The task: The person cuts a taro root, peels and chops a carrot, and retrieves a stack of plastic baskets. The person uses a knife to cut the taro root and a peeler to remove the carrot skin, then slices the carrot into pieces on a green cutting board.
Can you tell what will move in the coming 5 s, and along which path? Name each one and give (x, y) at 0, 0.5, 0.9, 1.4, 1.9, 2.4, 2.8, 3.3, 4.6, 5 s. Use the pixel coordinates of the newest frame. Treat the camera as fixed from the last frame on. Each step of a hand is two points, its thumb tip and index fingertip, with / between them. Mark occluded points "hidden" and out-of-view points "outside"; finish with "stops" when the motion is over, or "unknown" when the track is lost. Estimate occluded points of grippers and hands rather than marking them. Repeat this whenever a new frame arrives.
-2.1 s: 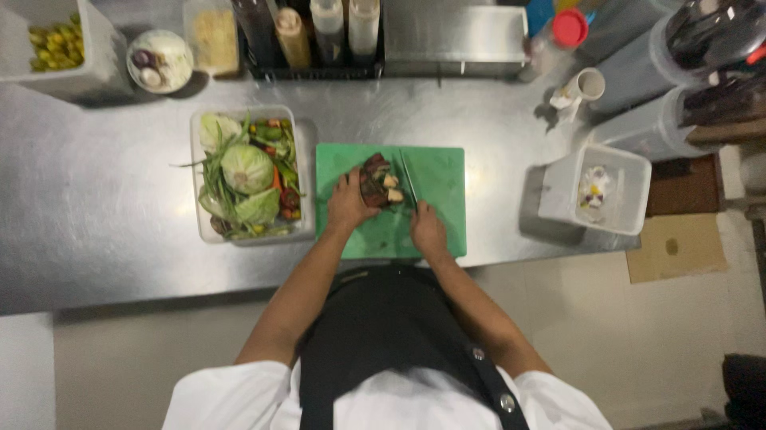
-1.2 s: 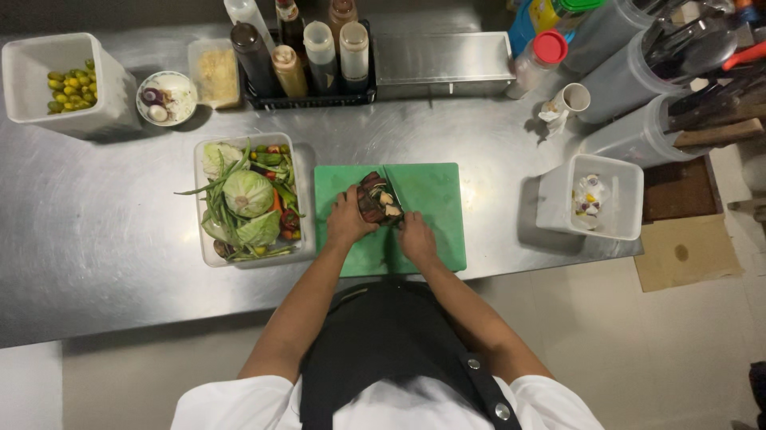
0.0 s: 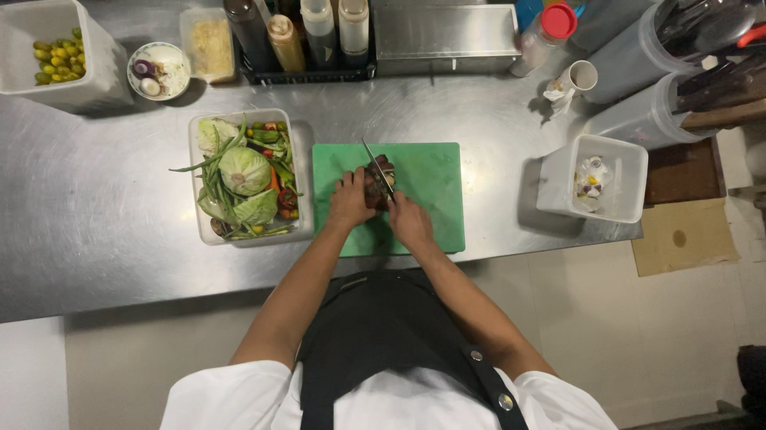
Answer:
dark reddish-brown bulb vegetable (taro root): (377, 183) (384, 182) (384, 185) (386, 186) (384, 187) (389, 198) (390, 195) (389, 196) (379, 198) (372, 198)
kitchen knife: (381, 173) (389, 177) (391, 191) (389, 183) (391, 194) (398, 199) (399, 198) (397, 196) (389, 197) (393, 207)
left hand: (375, 213)/(361, 167) (380, 210)/(366, 170) (376, 213)/(367, 174) (375, 213)/(368, 175) (373, 217)/(367, 177) (381, 216)/(375, 183) (383, 224)/(375, 182) (383, 222)/(376, 179) (378, 224)/(364, 183) (373, 222)/(361, 192)
right hand: (390, 203)/(396, 199) (398, 210)/(403, 203) (403, 223)/(409, 220) (404, 215)/(405, 210) (407, 222)/(407, 215) (406, 220)/(408, 203) (411, 225)/(412, 221) (406, 221)/(409, 208) (397, 222)/(401, 219) (407, 232)/(410, 228)

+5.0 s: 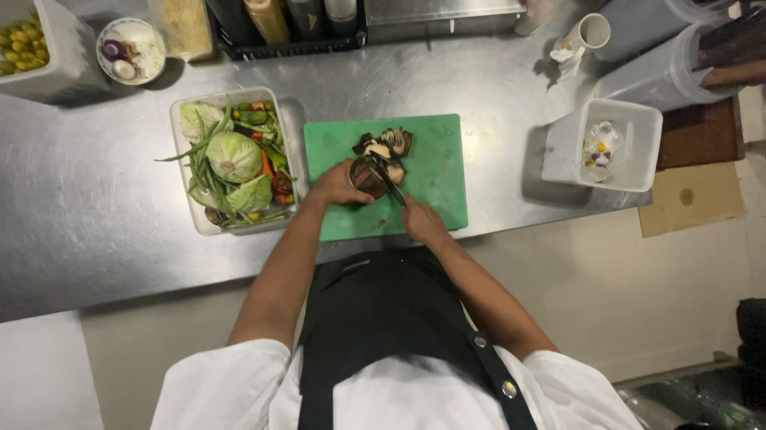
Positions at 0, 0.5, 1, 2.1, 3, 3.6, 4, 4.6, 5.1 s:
dark reddish-brown bulb vegetable (taro root): (367, 178) (342, 186) stops
kitchen knife: (390, 185) (389, 184) (433, 191) (433, 153) (640, 158) (557, 136) (440, 134) (417, 151) (413, 139)
white plastic scrap tub: (607, 146) (607, 146) (607, 146) (607, 146) (607, 146) (557, 133) stops
bunch of brown vegetable trimmings: (389, 145) (389, 145) (393, 144) (445, 142) (622, 150) (549, 140) stops
left hand: (370, 204)/(356, 171) (349, 211)/(325, 162) (376, 147)/(338, 117) (440, 149)/(437, 131) (629, 137)/(614, 109) (496, 144)/(486, 125) (392, 227)/(377, 209) (389, 196)/(381, 172) (389, 190)/(390, 181)
right hand: (406, 210)/(410, 206) (399, 208)/(406, 202) (435, 211)/(437, 210) (438, 184)/(437, 180) (631, 180)/(640, 176) (553, 172)/(557, 159) (463, 165)/(459, 150) (441, 183)/(436, 165) (434, 166)/(429, 147)

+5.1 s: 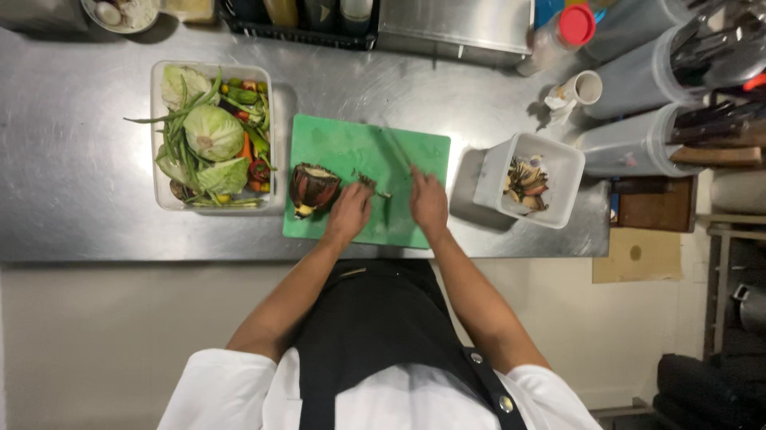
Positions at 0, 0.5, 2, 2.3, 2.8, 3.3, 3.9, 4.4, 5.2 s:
kitchen knife: (401, 155) (422, 196) (562, 239) (556, 211) (415, 191) (396, 198) (418, 214) (391, 205) (438, 179)
left hand: (368, 200)/(370, 191) (374, 192)/(355, 161) (555, 185)/(562, 160) (514, 160)/(512, 147) (360, 181)/(361, 156) (358, 202)/(359, 172) (357, 207)/(356, 173) (357, 219)/(360, 188) (452, 203)/(443, 173)
right hand: (416, 186)/(415, 166) (427, 227)/(433, 207) (567, 270)/(574, 254) (547, 251)/(550, 233) (423, 222)/(427, 204) (406, 228)/(409, 210) (421, 246)/(427, 231) (398, 237)/(402, 221) (445, 236)/(451, 221)

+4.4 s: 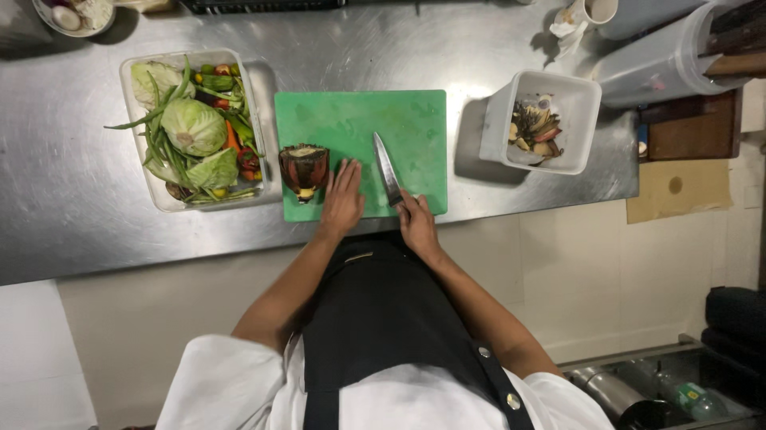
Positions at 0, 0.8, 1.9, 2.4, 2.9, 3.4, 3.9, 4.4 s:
dark reddish-brown bulb vegetable (taro root): (304, 170) (304, 170) (310, 167) (363, 158) (360, 158) (436, 159) (553, 129) (569, 122)
kitchen knife: (389, 174) (435, 139) (399, 155) (414, 145) (399, 147) (429, 173) stops
left hand: (356, 195)/(354, 162) (452, 164)/(438, 132) (309, 176)/(277, 163) (371, 174)/(345, 139) (375, 180)/(339, 143) (431, 182)/(427, 122) (565, 156)/(548, 92) (602, 147)/(572, 96)
right hand: (401, 208)/(403, 190) (449, 200)/(454, 183) (410, 183)/(416, 167) (423, 184)/(426, 169) (395, 185)/(402, 169) (445, 184)/(457, 161) (575, 161)/(584, 132) (604, 130)/(595, 122)

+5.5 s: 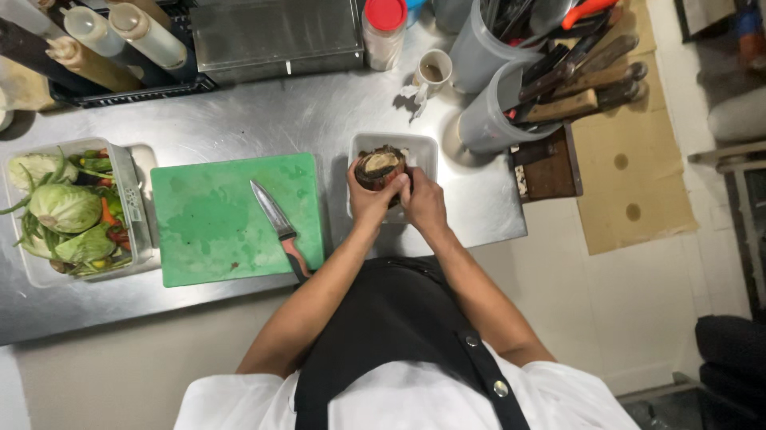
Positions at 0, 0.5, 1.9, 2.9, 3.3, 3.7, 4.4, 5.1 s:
dark reddish-brown bulb vegetable (taro root): (379, 168) (371, 169) (365, 173) (372, 181) (376, 172) (378, 181) (351, 169) (371, 183)
left hand: (404, 176)/(362, 156) (363, 175)/(361, 155) (366, 178)/(350, 164) (364, 192)/(357, 158) (388, 178)/(355, 164) (387, 192)/(371, 160) (334, 183)/(332, 148) (364, 194)/(362, 158)
right hand: (404, 177)/(408, 172) (414, 171)/(404, 168) (392, 187)/(394, 180) (395, 183)/(392, 168) (402, 183)/(406, 174) (408, 186)/(403, 178) (400, 175)/(423, 158) (399, 188)/(396, 179)

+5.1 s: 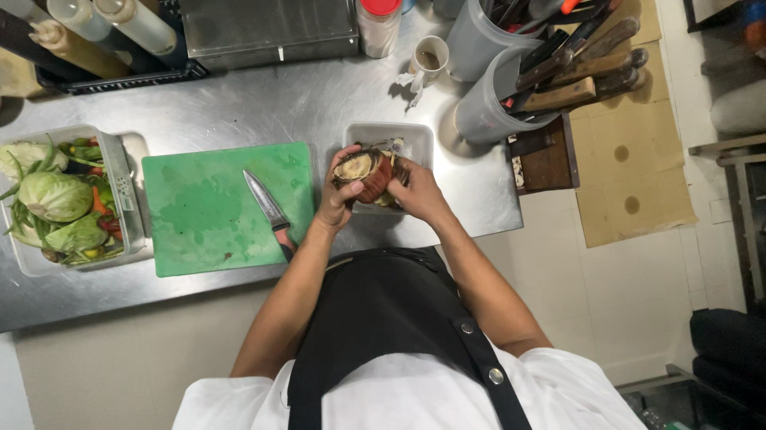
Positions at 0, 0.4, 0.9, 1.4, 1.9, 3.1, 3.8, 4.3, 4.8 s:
dark reddish-brown bulb vegetable (taro root): (364, 174) (317, 153) (255, 184) (230, 197) (229, 211) (227, 213) (242, 222) (250, 222) (244, 223)
kitchen knife: (269, 207) (269, 207) (269, 207) (254, 204) (254, 204) (233, 202) (244, 212) (256, 214) (250, 218)
left hand: (356, 185)/(356, 149) (290, 159)/(314, 145) (235, 191)/(242, 180) (224, 204)/(216, 201) (239, 225)/(223, 189) (236, 226)/(220, 193) (254, 245)/(243, 214) (256, 241)/(258, 225) (253, 244)/(231, 207)
right hand: (393, 180)/(390, 170) (402, 165)/(409, 153) (314, 229)/(315, 213) (279, 238)/(287, 216) (272, 228)/(285, 222) (266, 226)/(273, 223) (275, 236)/(281, 232) (287, 238)/(293, 236) (278, 243)/(284, 238)

